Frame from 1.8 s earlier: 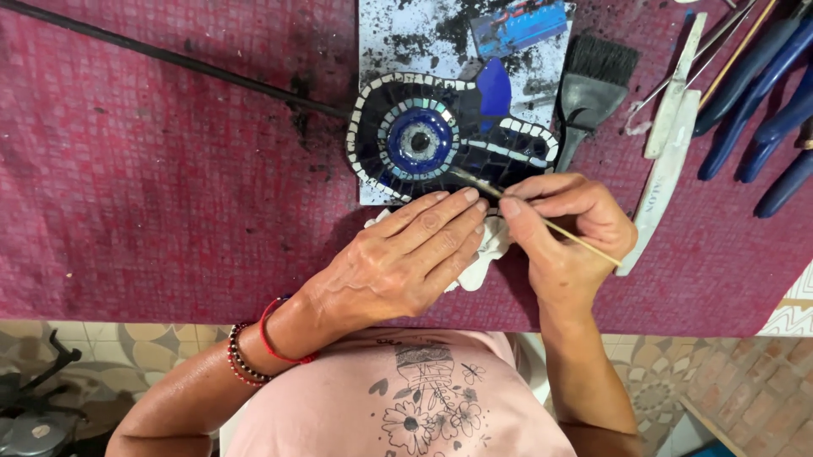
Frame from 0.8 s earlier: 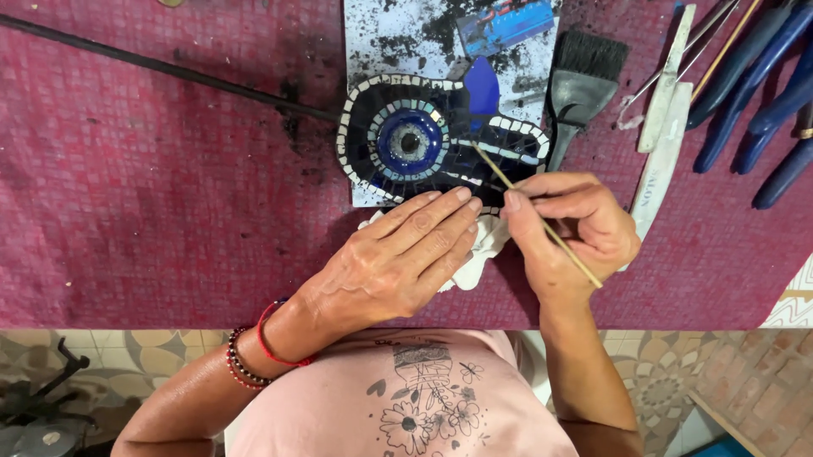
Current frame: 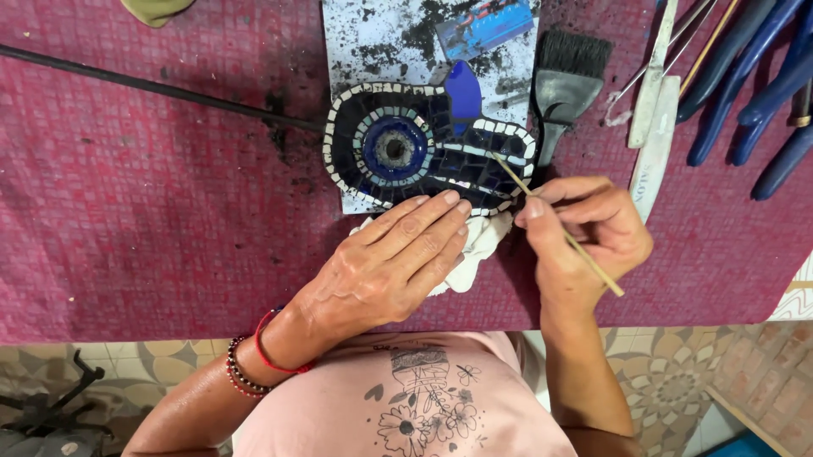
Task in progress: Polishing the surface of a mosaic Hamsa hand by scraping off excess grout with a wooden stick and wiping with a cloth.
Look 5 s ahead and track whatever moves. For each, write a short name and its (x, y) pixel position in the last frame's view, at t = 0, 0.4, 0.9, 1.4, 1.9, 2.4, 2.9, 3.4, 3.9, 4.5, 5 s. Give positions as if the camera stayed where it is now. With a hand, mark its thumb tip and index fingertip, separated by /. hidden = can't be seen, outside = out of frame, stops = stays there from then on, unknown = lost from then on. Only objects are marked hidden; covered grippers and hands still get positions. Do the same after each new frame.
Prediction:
thin wooden stick: (558, 223) (581, 212) (576, 209) (594, 209) (594, 206) (592, 131) (584, 75) (575, 84) (580, 88) (589, 92) (625, 123)
left hand: (451, 249)/(467, 229) (455, 250)/(468, 229) (458, 249)/(467, 230) (460, 249)/(470, 230) (461, 248)/(471, 229) (513, 274)/(511, 220) (506, 262)/(506, 207) (499, 258)/(502, 210) stops
right hand: (532, 195)/(560, 225) (548, 188)/(587, 211) (543, 186)/(581, 206) (561, 185)/(597, 207) (555, 181)/(593, 201) (571, 137)/(584, 119) (532, 117)/(547, 105) (528, 119)/(539, 114) (535, 118)/(544, 113) (551, 112)/(562, 103) (577, 118)/(577, 112)

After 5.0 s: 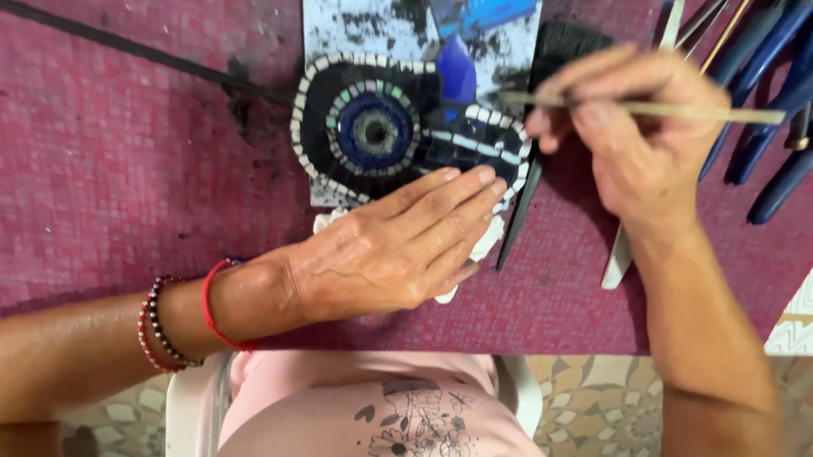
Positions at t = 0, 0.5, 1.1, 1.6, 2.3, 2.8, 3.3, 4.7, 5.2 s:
thin wooden stick: (642, 108) (649, 80) (628, 83) (624, 85) stops
left hand: (485, 261)/(496, 207) (486, 250)/(491, 193) stops
right hand: (587, 101)/(586, 95) (582, 96)/(621, 86) (570, 92)/(606, 94) (569, 94)/(605, 92) (568, 93)/(600, 91) (568, 93)/(599, 93) (564, 94)/(601, 91) (567, 92)/(600, 93) (579, 91)/(612, 88)

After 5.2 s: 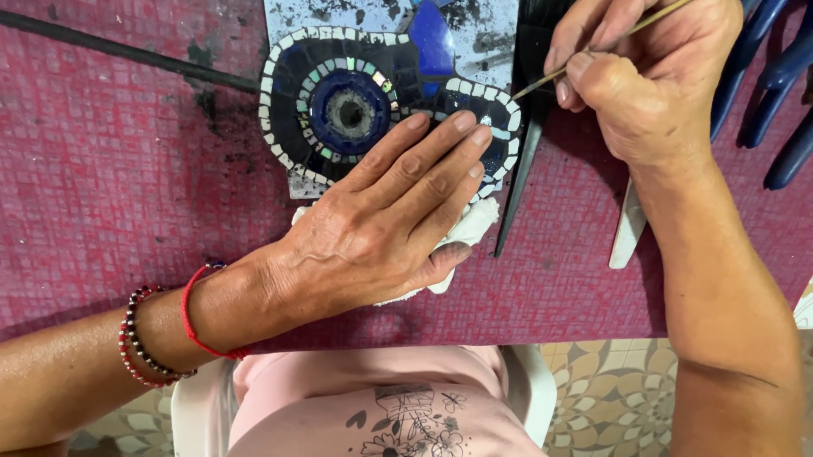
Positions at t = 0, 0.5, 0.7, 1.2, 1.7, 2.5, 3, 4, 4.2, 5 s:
thin wooden stick: (612, 41) (614, 42) (610, 47) (614, 43) (614, 35) (623, 27) (641, 22) stops
right hand: (568, 52)/(604, 45) (572, 51)/(604, 43) (562, 60)/(597, 58) (564, 58)/(598, 59) (555, 53)/(593, 48) (551, 51)/(591, 44) (544, 51)/(593, 38) stops

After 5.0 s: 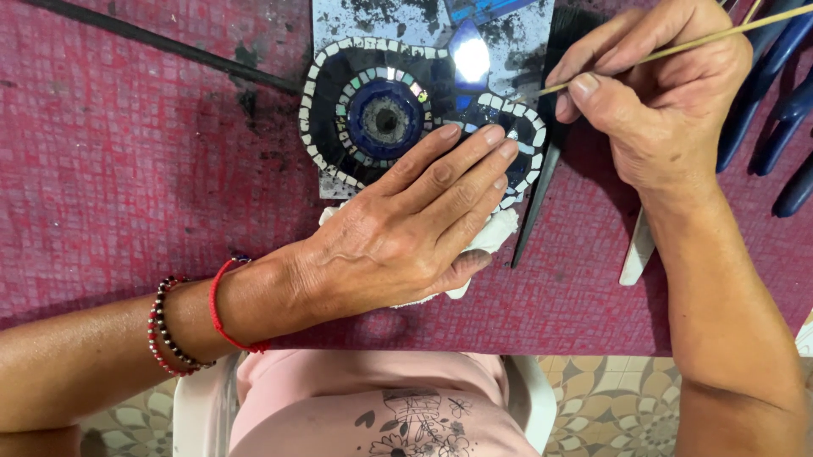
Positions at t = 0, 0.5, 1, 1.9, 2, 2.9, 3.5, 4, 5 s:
thin wooden stick: (668, 52) (665, 54) (666, 55) (651, 51) (646, 51) (651, 45) (655, 45) (659, 43) (652, 42)
right hand: (570, 76)/(617, 64) (566, 78)/(610, 69) (566, 78)/(614, 74) (537, 76)/(585, 65) (547, 72)/(593, 62) (550, 66)/(596, 56) (546, 74)/(591, 65) (549, 75)/(593, 66) (551, 62)/(596, 55)

